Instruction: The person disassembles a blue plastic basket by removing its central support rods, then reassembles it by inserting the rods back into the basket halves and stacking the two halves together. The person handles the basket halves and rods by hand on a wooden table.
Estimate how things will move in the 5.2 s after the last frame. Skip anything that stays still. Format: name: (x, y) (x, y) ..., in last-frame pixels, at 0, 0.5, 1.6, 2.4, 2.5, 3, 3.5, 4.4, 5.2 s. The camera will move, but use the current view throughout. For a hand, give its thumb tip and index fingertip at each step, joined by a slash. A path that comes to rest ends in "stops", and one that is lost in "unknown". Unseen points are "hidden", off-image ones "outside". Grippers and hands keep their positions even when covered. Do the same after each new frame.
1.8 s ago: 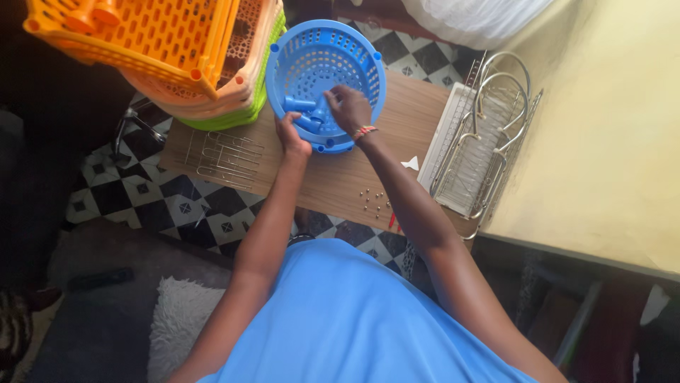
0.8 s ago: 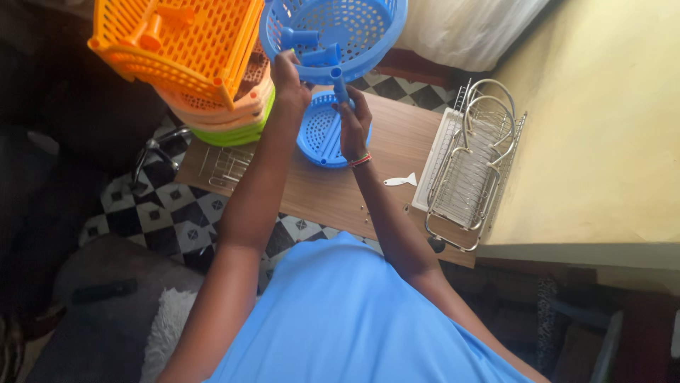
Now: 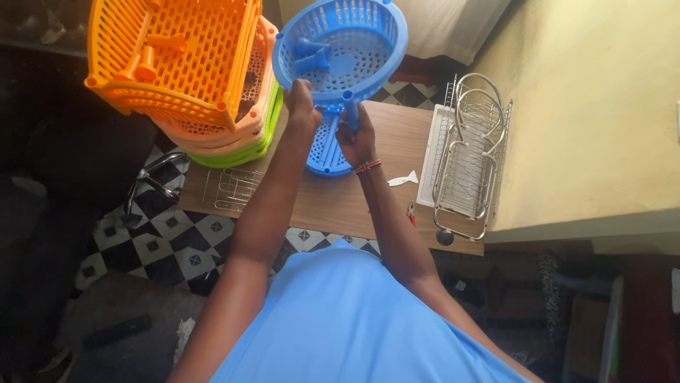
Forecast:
round blue perforated basket: (340, 48) (332, 44) (326, 62) (343, 85) (352, 74) (338, 87) (340, 109) (335, 65) (332, 87)
short blue plastic leg: (353, 114) (349, 107) (344, 120) (307, 135) (307, 117) (294, 130) (285, 140) (271, 95) hidden
short blue plastic leg: (309, 49) (301, 44) (295, 62) (321, 75) (332, 62) (322, 82) (309, 112) (407, 115) (398, 108)
short blue plastic leg: (312, 62) (301, 56) (296, 72) (331, 69) (344, 58) (361, 83) (362, 116) (363, 44) (312, 116)
left hand: (309, 86)/(294, 68) (303, 83)/(282, 67) (298, 95)/(279, 83) (279, 85)/(283, 88) (284, 99)/(285, 103) (325, 126)/(319, 119) (321, 147)/(312, 130) (301, 100)/(311, 89) (312, 125)/(315, 114)
right hand: (360, 104)/(350, 109) (365, 106)/(348, 109) (354, 111)/(342, 122) (379, 110)/(373, 101) (380, 110)/(377, 101) (394, 98)/(412, 86) (301, 119)/(305, 92) (418, 121)/(415, 110) (413, 102)/(395, 116)

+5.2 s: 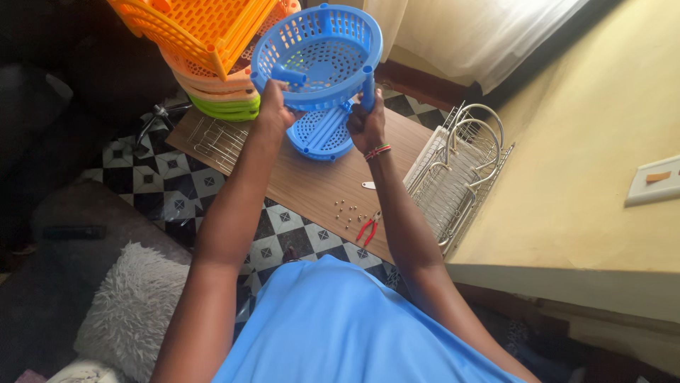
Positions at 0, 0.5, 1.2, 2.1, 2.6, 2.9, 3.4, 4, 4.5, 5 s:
round blue perforated basket: (317, 55) (316, 50) (302, 52) (317, 61) (316, 70) (313, 63) (294, 14) (303, 22) stops
short blue plastic leg: (368, 90) (367, 90) (342, 106) (275, 107) (266, 104) (257, 95) hidden hidden hidden hidden
short blue plastic leg: (289, 77) (291, 44) (279, 46) (343, 61) (342, 69) (331, 60) (356, 65) (354, 50) (355, 56) (359, 56)
left hand: (287, 85)/(295, 78) (285, 80)/(291, 74) (261, 82)/(273, 80) (301, 102)/(309, 104) (295, 105)/(299, 103) (279, 86)/(290, 84) (264, 29)/(282, 30) (269, 43)/(287, 42) (272, 51)/(291, 50) (274, 56)/(288, 55)
right hand: (383, 88)/(362, 96) (370, 83)/(359, 94) (352, 91)/(334, 102) (327, 103)/(340, 91) (337, 90)/(327, 70) (327, 69)/(323, 48) (370, 63)/(362, 55) (365, 56)/(356, 52) (367, 68)/(356, 62) (377, 64)/(358, 63)

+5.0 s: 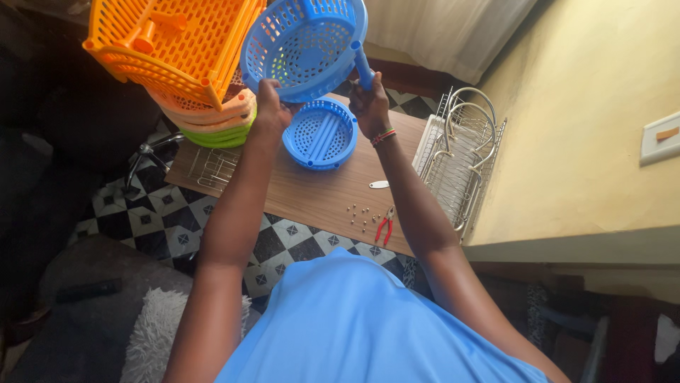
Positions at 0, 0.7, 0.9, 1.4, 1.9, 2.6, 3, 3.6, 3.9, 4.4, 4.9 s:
round blue perforated basket: (304, 46) (299, 55) (301, 60) (310, 66) (322, 89) (392, 123) (391, 125) (382, 137) (377, 143) (376, 145) (376, 150)
round blue perforated basket: (320, 133) (320, 133) (320, 133) (320, 133) (320, 133) (318, 120) (309, 123) (299, 127) stops
short blue plastic leg: hidden hidden (251, 97) (260, 100) (276, 124) hidden hidden hidden hidden hidden hidden
short blue plastic leg: (363, 68) (357, 81) (359, 90) (361, 101) (362, 122) hidden hidden hidden hidden hidden hidden
left hand: (278, 83)/(290, 78) (275, 96)/(285, 90) (279, 99)/(282, 92) (286, 103)/(289, 99) (304, 120)/(296, 110) (347, 165)/(344, 154) (324, 166)/(322, 158) (349, 136)/(349, 119) (350, 139)/(352, 116) (353, 138)/(354, 116) (385, 106)/(377, 111)
right hand: (383, 72)/(363, 74) (371, 70)/(349, 90) (373, 77)/(357, 79) (358, 80)/(354, 87) (342, 120)/(339, 121) (407, 146)/(402, 148) (411, 141)/(404, 143) (397, 156)/(409, 155) (404, 145)/(420, 133) (404, 151)/(417, 130) (404, 158)/(417, 129)

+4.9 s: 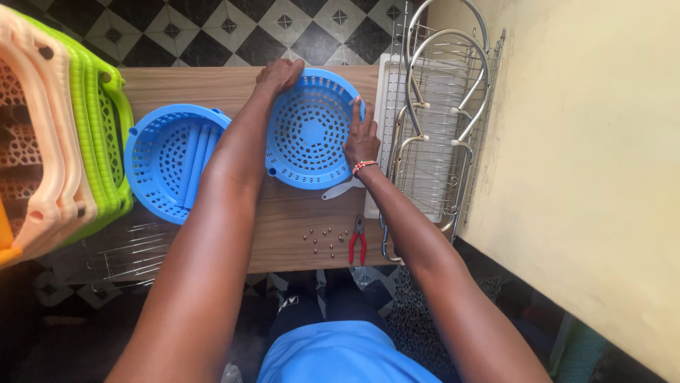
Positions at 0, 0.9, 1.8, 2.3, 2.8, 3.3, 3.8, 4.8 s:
round blue perforated basket: (178, 162) (178, 162) (178, 162) (188, 165) (202, 150) stops
long blue plastic rod: (206, 160) (206, 160) (206, 160) (206, 160) (203, 157) (184, 153) (209, 191) (416, 168)
long blue plastic rod: (197, 165) (197, 165) (197, 165) (197, 165) (189, 159) (166, 157) (174, 195) (301, 204)
long blue plastic rod: (187, 164) (187, 164) (187, 164) (187, 164) (180, 158) (153, 158) (162, 187) (296, 211)
left hand: (299, 59)/(292, 64) (300, 47)/(289, 58) (296, 209)/(292, 184) (197, 203)/(194, 191) (192, 175)/(178, 165) (180, 185)/(177, 170) (205, 212)/(211, 205) (308, 197)/(309, 195)
right hand: (355, 139)/(360, 94) (356, 129)/(369, 89) (315, 194)/(313, 187) (233, 205)/(226, 195) (194, 185)/(206, 169) (182, 190)/(184, 175) (216, 220)/(215, 189) (429, 165)/(447, 163)

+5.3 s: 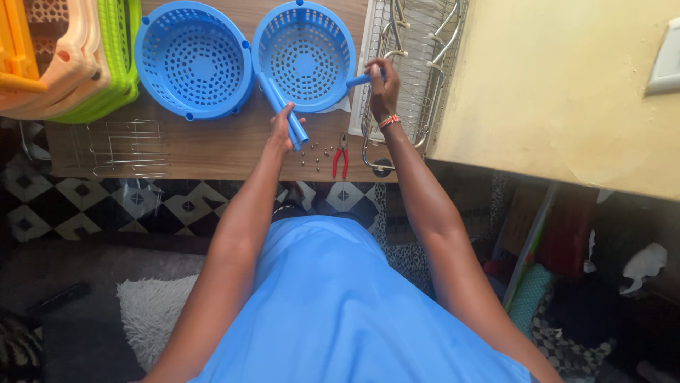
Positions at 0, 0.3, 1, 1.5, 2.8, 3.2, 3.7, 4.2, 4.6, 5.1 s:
long blue plastic rod: (363, 78) (354, 74) (349, 72) (347, 77) hidden hidden hidden hidden hidden hidden
long blue plastic rod: (285, 109) (288, 108) (290, 110) (270, 102) (349, 49) (360, 26) (358, 35) (357, 33) (358, 34) (356, 41)
long blue plastic rod: (279, 115) (283, 114) (284, 116) (263, 108) (234, 70) (249, 78) (234, 75) (235, 76) (244, 77) (247, 62)
left hand: (292, 102)/(294, 107) (294, 102)/(296, 106) (295, 105)/(297, 112) (273, 100)/(278, 92) (225, 77)/(230, 50) (263, 88)/(246, 68) (241, 63)/(246, 69) (248, 71)/(247, 75) (260, 73)/(255, 75) (241, 50)/(250, 75)
right hand: (375, 70)/(371, 68) (364, 47)/(357, 48) (357, 46)/(350, 53) (290, 115)/(293, 95) (357, 71)/(362, 76) (354, 43)/(358, 51) (354, 45)/(359, 53) stops

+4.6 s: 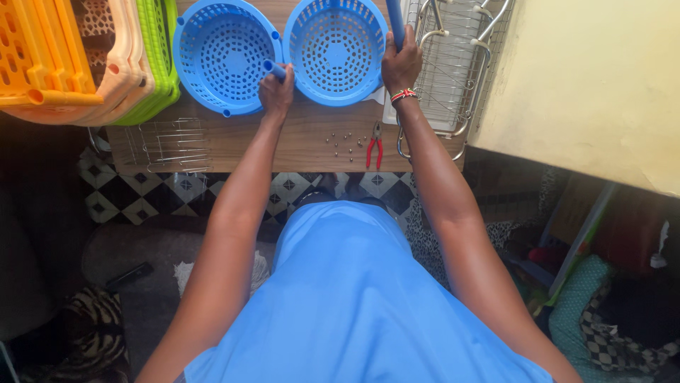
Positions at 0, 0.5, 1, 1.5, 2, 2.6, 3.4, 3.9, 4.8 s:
long blue plastic rod: hidden hidden hidden hidden hidden (379, 76) (377, 72) (380, 80) (388, 93)
long blue plastic rod: (395, 19) (392, 26) (394, 39) (373, 7) (364, 13) outside outside outside (339, 6)
long blue plastic rod: (276, 71) (279, 58) (280, 52) (287, 58) (281, 74) stops
left hand: (292, 66)/(287, 68) (273, 45)/(283, 71) (292, 47)/(291, 75) (296, 38)/(291, 32) outside outside outside outside (272, 55)/(261, 43)
right hand: (390, 31)/(394, 39) (388, 35)/(392, 44) (384, 38)/(389, 42) (375, 37)/(387, 37) (376, 48)/(391, 26) (391, 53)/(381, 72) (391, 48)/(380, 69) (395, 48)/(385, 67) (401, 73)/(406, 62)

